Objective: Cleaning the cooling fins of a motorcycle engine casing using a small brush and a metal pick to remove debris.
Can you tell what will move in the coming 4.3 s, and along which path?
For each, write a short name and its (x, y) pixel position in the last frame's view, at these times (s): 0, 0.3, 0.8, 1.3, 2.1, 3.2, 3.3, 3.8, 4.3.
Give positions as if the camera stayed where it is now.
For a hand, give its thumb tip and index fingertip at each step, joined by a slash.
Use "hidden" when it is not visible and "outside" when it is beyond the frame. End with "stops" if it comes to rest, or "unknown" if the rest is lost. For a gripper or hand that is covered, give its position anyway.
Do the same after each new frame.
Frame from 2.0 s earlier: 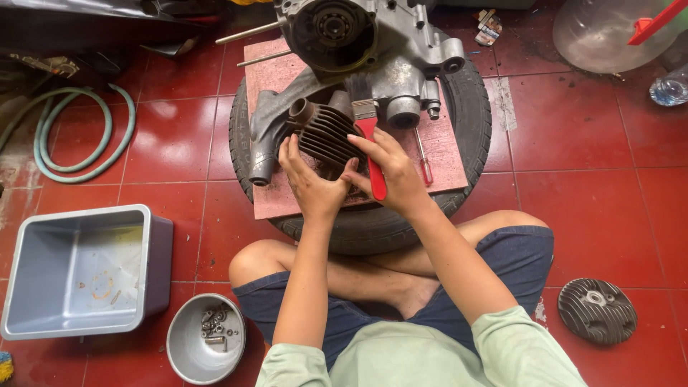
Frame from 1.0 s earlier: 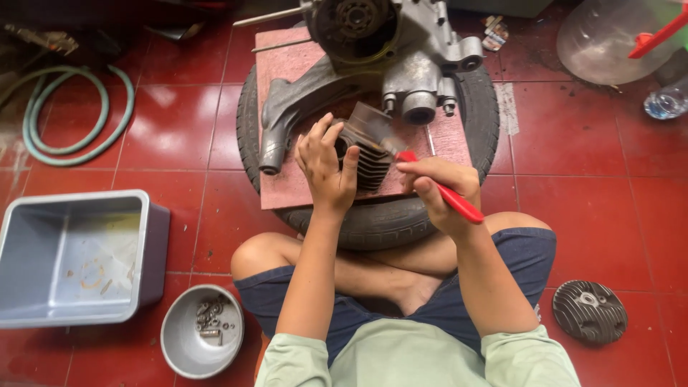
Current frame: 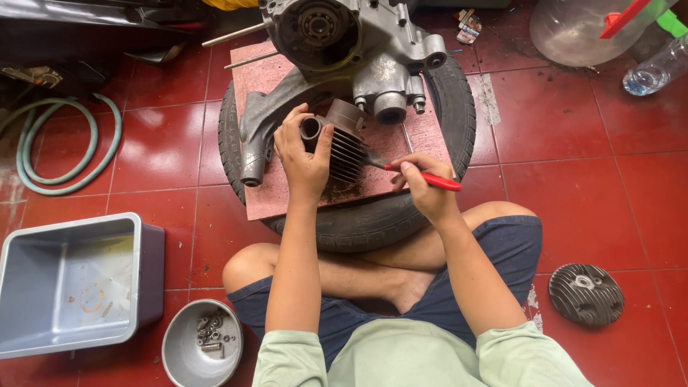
finned engine cylinder block: (338, 146) (329, 153) (327, 167) (375, 168) (421, 162) (412, 142) stops
red-handled paintbrush: (411, 173) (401, 163) (367, 147) (422, 154) (463, 137) (408, 175) (399, 164) (329, 119) (326, 105)
left hand: (334, 126)/(313, 116) (313, 151)/(300, 138) (309, 161)/(301, 151) (358, 172)/(359, 166) (442, 200)/(399, 169) (342, 165)/(352, 148) (338, 156)/(354, 143) (266, 125)/(278, 120) (258, 117)/(267, 110)
right hand: (403, 164)/(391, 165) (380, 188)/(387, 167) (333, 179)/(353, 160) (395, 159)/(412, 167) (438, 157)/(459, 161) (392, 177)/(387, 159) (378, 162)/(380, 154) (324, 121)/(323, 115) (319, 108)/(319, 102)

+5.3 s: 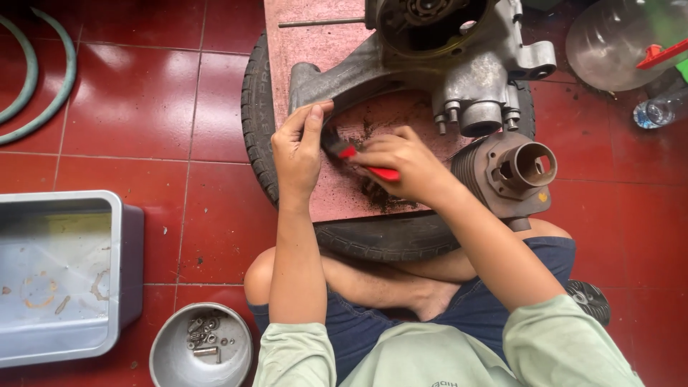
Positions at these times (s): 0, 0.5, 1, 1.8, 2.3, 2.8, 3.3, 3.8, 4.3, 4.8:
red-handled paintbrush: (360, 159) (394, 137) (410, 131) (391, 138) (366, 164) (379, 196) (431, 188) (418, 167) (416, 178) (422, 205)
left hand: (317, 108)/(332, 108) (320, 109)/(333, 108) (345, 117)/(347, 114) (330, 122)/(347, 115) (336, 137)/(367, 120) (310, 147)/(346, 127) (354, 148)/(378, 136) (354, 146)/(379, 136) (339, 149)/(370, 136) (337, 153)/(371, 139)
right hand: (364, 170)/(354, 162) (391, 147)/(388, 136) (406, 129)/(406, 123) (384, 139)/(381, 130) (364, 171)/(360, 163) (381, 207)/(373, 199) (425, 189)/(425, 181) (411, 173)/(408, 163) (408, 191)/(402, 181) (420, 212)/(415, 204)

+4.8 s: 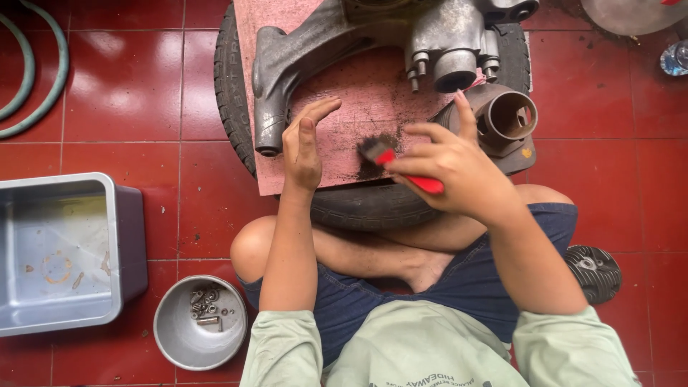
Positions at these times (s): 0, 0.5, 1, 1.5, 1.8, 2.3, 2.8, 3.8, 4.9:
red-handled paintbrush: (400, 167) (421, 149) (437, 141) (429, 186) (398, 155) (392, 173) (381, 189) (420, 173) (442, 230)
left hand: (303, 118)/(341, 101) (322, 119)/(354, 107) (327, 118)/(358, 104) (324, 116)/(354, 104) (323, 117)/(352, 105) (324, 117)/(354, 104) (319, 116)/(351, 102) stops
right hand: (398, 174)/(393, 166) (418, 154)/(414, 144) (429, 140)/(429, 134) (423, 188)/(418, 180) (391, 159)/(390, 153) (385, 181)/(385, 174) (387, 204)/(379, 198) (417, 177)/(413, 171) (438, 236)/(434, 227)

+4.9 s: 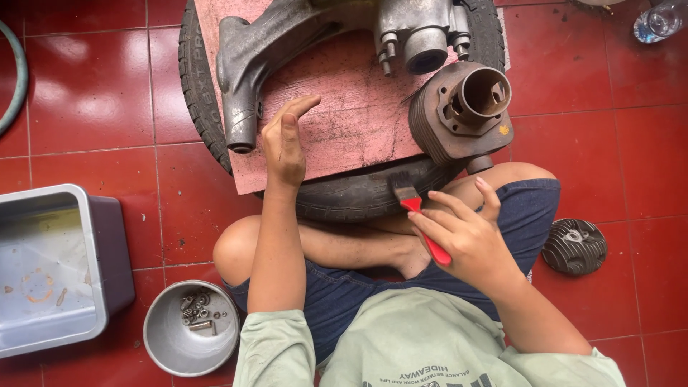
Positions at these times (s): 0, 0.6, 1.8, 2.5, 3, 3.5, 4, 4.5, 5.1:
red-handled paintbrush: (419, 218) (395, 197) (394, 213) (377, 183) (372, 131) (368, 110) (368, 143) (350, 124) (395, 207)
left hand: (284, 112)/(320, 97) (289, 115)/(324, 99) (300, 117)/(329, 103) (296, 115)/(327, 102) (297, 114)/(328, 100) (293, 114)/(323, 100) (285, 113)/(318, 98) (292, 116)/(324, 102) (300, 118)/(328, 106)
right hand: (416, 225)/(411, 216) (390, 205)/(388, 198) (389, 224)/(386, 213) (373, 189)/(372, 183) (371, 142)/(367, 134) (362, 123)/(357, 107) (369, 159)/(364, 148) (351, 139)/(344, 130) (396, 219)/(387, 206)

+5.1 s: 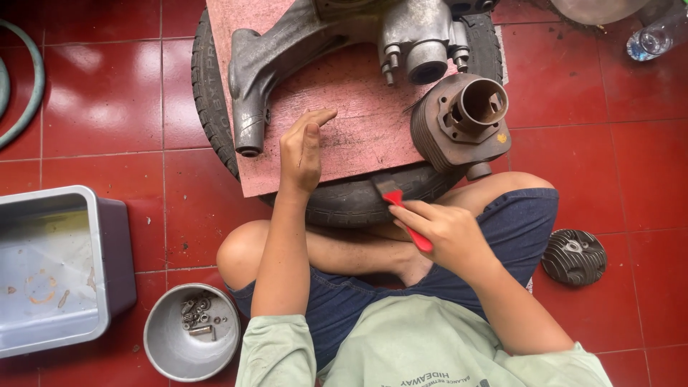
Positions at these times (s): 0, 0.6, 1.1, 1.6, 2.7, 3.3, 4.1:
finned engine cylinder block: (460, 124) (460, 124) (457, 139) (402, 148) (331, 135) (320, 143) (318, 124)
red-handled paintbrush: (401, 211) (437, 209) (458, 206) (422, 216) (376, 115) (345, 90) (335, 74)
left hand: (310, 124)/(336, 113) (457, 150)/(458, 119) (474, 125)/(468, 105) (404, 129)/(400, 120) (288, 93)/(274, 74) (360, 181)/(287, 165) (319, 164)/(296, 85)
right hand: (402, 222)/(394, 210) (423, 208)/(420, 199) (446, 206)/(441, 200) (411, 217)/(406, 214) (361, 147)/(363, 125) (338, 122)/(334, 105) (331, 103)/(321, 86)

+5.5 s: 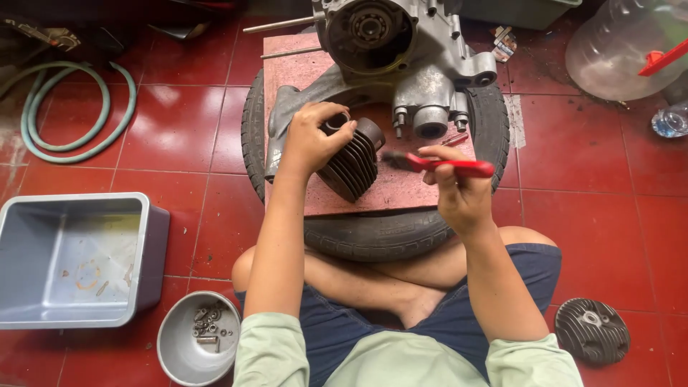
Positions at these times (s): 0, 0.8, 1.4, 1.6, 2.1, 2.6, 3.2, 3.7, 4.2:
finned engine cylinder block: (348, 159) (349, 154) (348, 144) stops
red-handled paintbrush: (435, 166) (426, 174) (414, 186) (414, 176) (408, 138) (400, 132) (403, 145) (400, 157) (397, 140)
left hand: (353, 127)/(347, 117) (356, 122)/(358, 105) (347, 91)/(354, 91) (341, 81)/(350, 79) (344, 89)/(351, 87) (343, 84)/(350, 85) (343, 79)/(349, 89) stops
right hand: (440, 168)/(419, 153) (425, 173)/(418, 171) (400, 182)/(405, 182) (401, 172)/(404, 171) (387, 124)/(395, 138) (375, 121)/(385, 135) (389, 124)/(387, 145) (386, 138)/(385, 159) (380, 121)/(393, 151)

